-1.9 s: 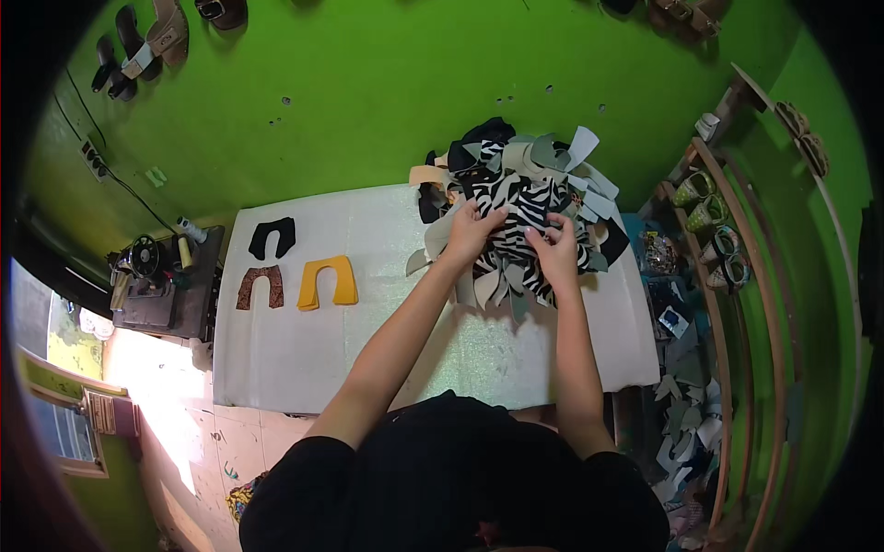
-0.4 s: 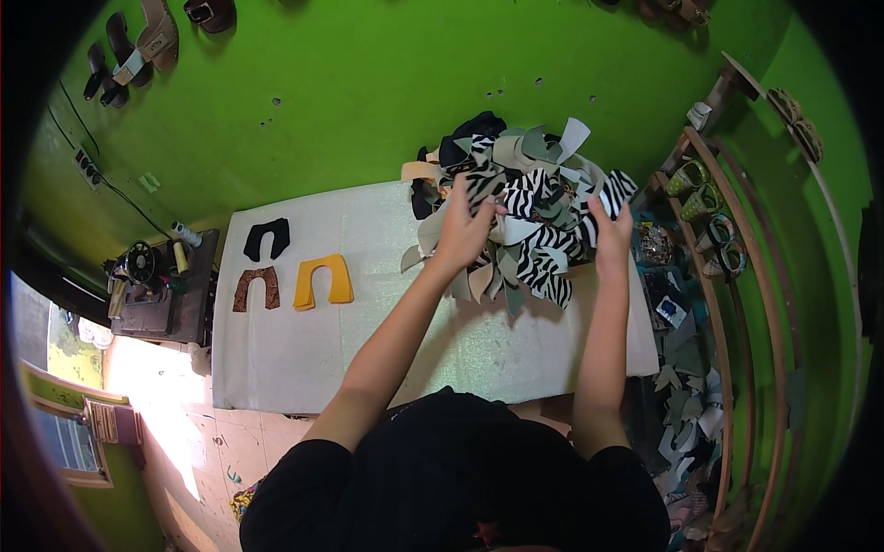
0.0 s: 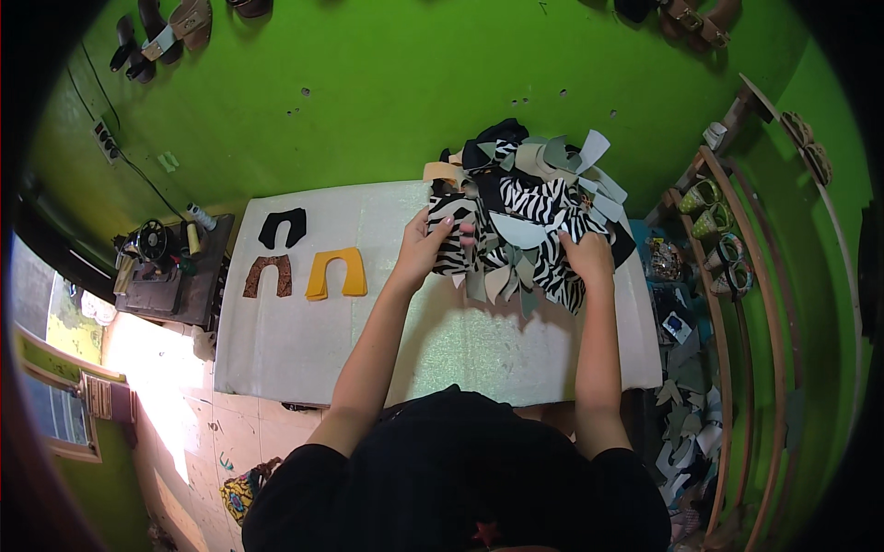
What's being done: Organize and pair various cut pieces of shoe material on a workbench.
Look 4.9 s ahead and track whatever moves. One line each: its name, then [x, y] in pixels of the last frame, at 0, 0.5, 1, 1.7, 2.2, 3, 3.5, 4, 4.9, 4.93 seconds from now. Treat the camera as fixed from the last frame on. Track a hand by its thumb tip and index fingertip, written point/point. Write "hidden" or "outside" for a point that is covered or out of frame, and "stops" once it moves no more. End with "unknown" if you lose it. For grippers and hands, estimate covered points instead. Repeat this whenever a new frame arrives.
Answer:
zebra-print shoe upper piece: [454, 229] [415, 270] [345, 284] [323, 299] [340, 228] [351, 215] [346, 214] stops
zebra-print shoe upper piece: [577, 232] [567, 249] [567, 249] hidden hidden hidden hidden hidden hidden hidden
left hand: [451, 216]/[455, 213] [392, 254]/[402, 252] [323, 281]/[331, 275] [311, 298]/[317, 298] [326, 241]/[324, 237] [343, 235]/[330, 222] [340, 244]/[330, 228] [344, 253]/[341, 237] [366, 318]/[365, 297] [369, 319]/[368, 299]
right hand: [556, 238]/[575, 246] [436, 272]/[447, 244] [376, 278]/[384, 267] [355, 291]/[360, 286] [368, 227]/[373, 219] [378, 223]/[389, 220] [367, 239]/[383, 224] [367, 238]/[384, 221] [394, 306]/[393, 303] [397, 306]/[396, 303]

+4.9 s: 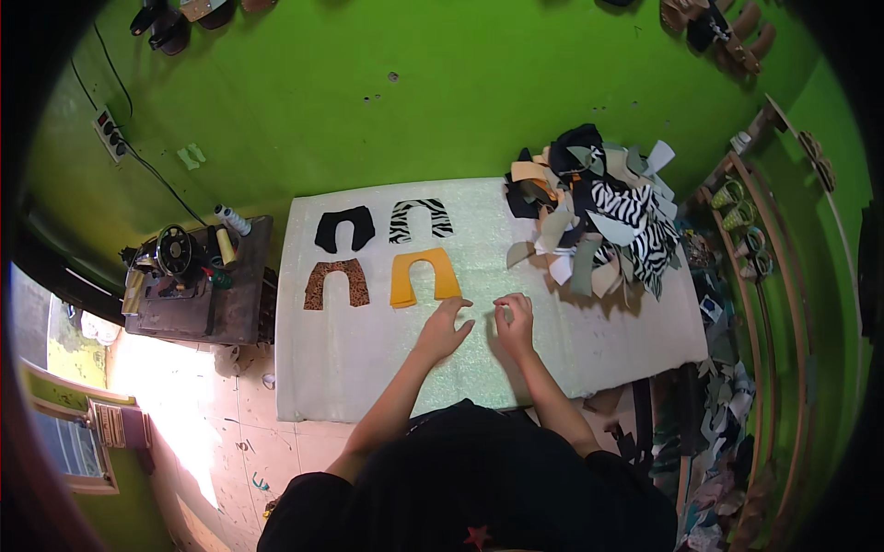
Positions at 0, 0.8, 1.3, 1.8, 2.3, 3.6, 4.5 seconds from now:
zebra-print shoe upper piece: hidden hidden [650, 244] [670, 233] [658, 224] [603, 256] [492, 290]
left hand: [472, 323]/[467, 302] [582, 287]/[576, 263] [603, 274]/[602, 255] [630, 258]/[628, 238] [637, 223]/[632, 219] [588, 232]/[595, 225] [485, 278]/[492, 257]
right hand: [500, 308]/[499, 304] [641, 230]/[641, 224] [653, 241]/[665, 220] [676, 238]/[682, 224] [672, 226]/[681, 208] [690, 234]/[694, 216] [521, 266]/[507, 257]

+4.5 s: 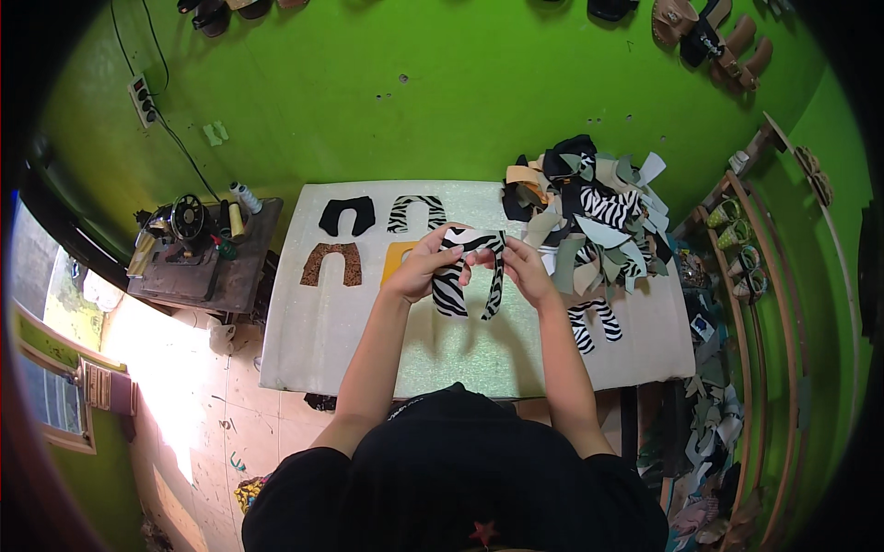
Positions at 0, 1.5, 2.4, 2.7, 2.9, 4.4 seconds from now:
zebra-print shoe upper piece: [468, 262] [423, 215] [419, 208] stops
zebra-print shoe upper piece: [594, 322] [594, 322] [594, 322] [594, 322] [594, 322] [577, 333]
left hand: [462, 249]/[471, 233] [402, 231]/[399, 225] [412, 235]/[395, 217] [413, 234]/[392, 216] [412, 242]/[393, 225] [565, 336]/[560, 314]
right hand: [501, 249]/[490, 241] [446, 221]/[453, 216] [439, 221]/[451, 217] [440, 223]/[451, 214] [450, 248]/[454, 236] [590, 340]/[592, 335]

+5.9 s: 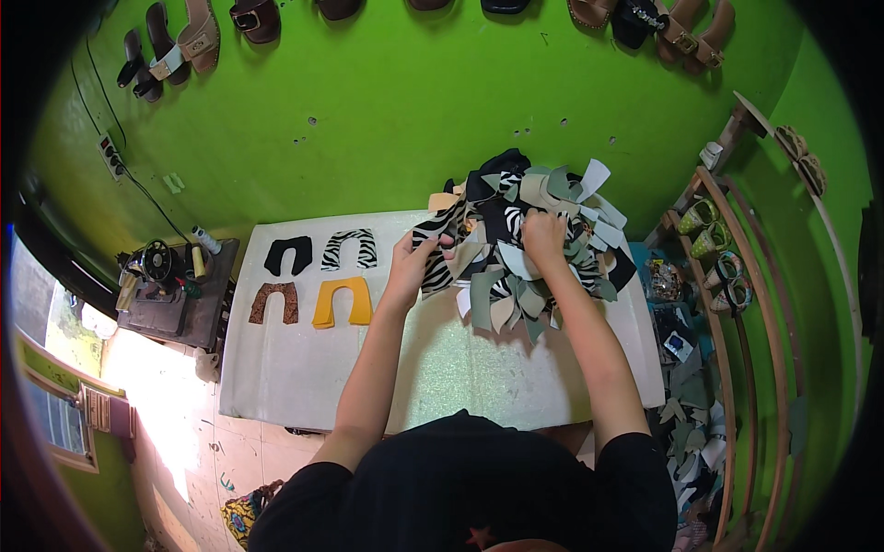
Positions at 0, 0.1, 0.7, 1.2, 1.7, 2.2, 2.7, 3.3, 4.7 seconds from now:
zebra-print shoe upper piece: [442, 243] [444, 244] [465, 263] [436, 287] [373, 291] [324, 289] [329, 289] [355, 250] [354, 245]
zebra-print shoe upper piece: [518, 222] [518, 220] [473, 254] hidden hidden hidden hidden hidden hidden
left hand: [434, 236]/[442, 233] [435, 239]/[444, 237] [445, 239]/[461, 235] [426, 272]/[435, 270] [351, 288]/[357, 286] [302, 285]/[307, 273] [311, 286]/[317, 280] [339, 264]/[335, 254] [352, 274]/[337, 251]
right hand: [526, 224]/[531, 222] [531, 222]/[536, 221] [496, 252]/[498, 241] [468, 281]/[487, 242] [399, 288]/[411, 251] [353, 288]/[356, 279] [357, 301]/[361, 297] [385, 255]/[386, 255] [367, 267]/[383, 253]

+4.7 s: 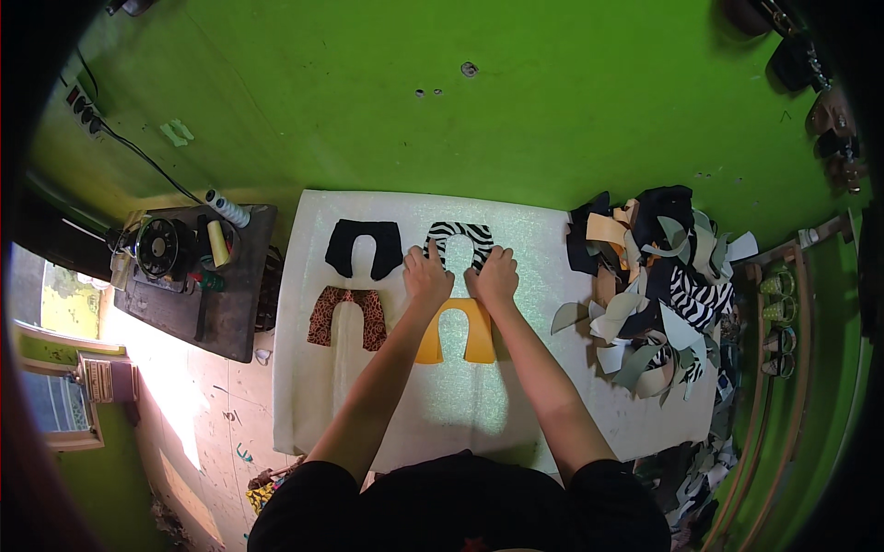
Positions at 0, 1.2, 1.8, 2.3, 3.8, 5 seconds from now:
green shoe upper piece: hidden hidden hidden hidden [652, 354] [679, 335]
left hand: [448, 275]/[430, 241] [439, 297]/[429, 278] [442, 342]/[426, 316] [449, 345]/[425, 316] [657, 346]/[646, 341] [675, 303]/[683, 308]
right hand: [473, 271]/[495, 255] [478, 299]/[496, 274] [469, 339]/[493, 320] [480, 346]/[506, 331] [655, 358]/[667, 348] [731, 333]/[736, 324]

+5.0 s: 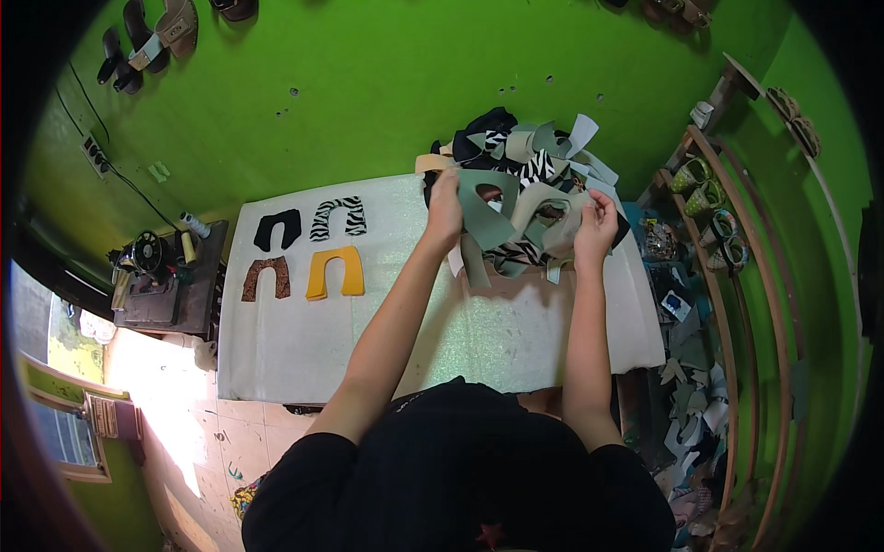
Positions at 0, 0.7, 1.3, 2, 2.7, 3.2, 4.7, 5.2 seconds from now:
green shoe upper piece: [485, 204] [466, 228] [513, 219] [388, 276] [311, 325] [313, 324] [311, 310] [290, 313]
green piece with beige backing: [550, 217] [551, 202] [569, 219] [502, 219] stops
left hand: [454, 174]/[473, 179] [469, 187]/[464, 187] [523, 200]/[516, 189] [374, 255]/[393, 267] [290, 317]/[300, 320] [299, 315]/[307, 318] [285, 302]/[301, 303] [281, 313]/[292, 308]
right hand: [585, 203]/[588, 193] [574, 176]/[589, 164] [587, 208]/[595, 195] [418, 281]/[429, 251] [329, 308]/[339, 317] [330, 312]/[337, 309] [329, 317]/[345, 285] [313, 319]/[314, 298]

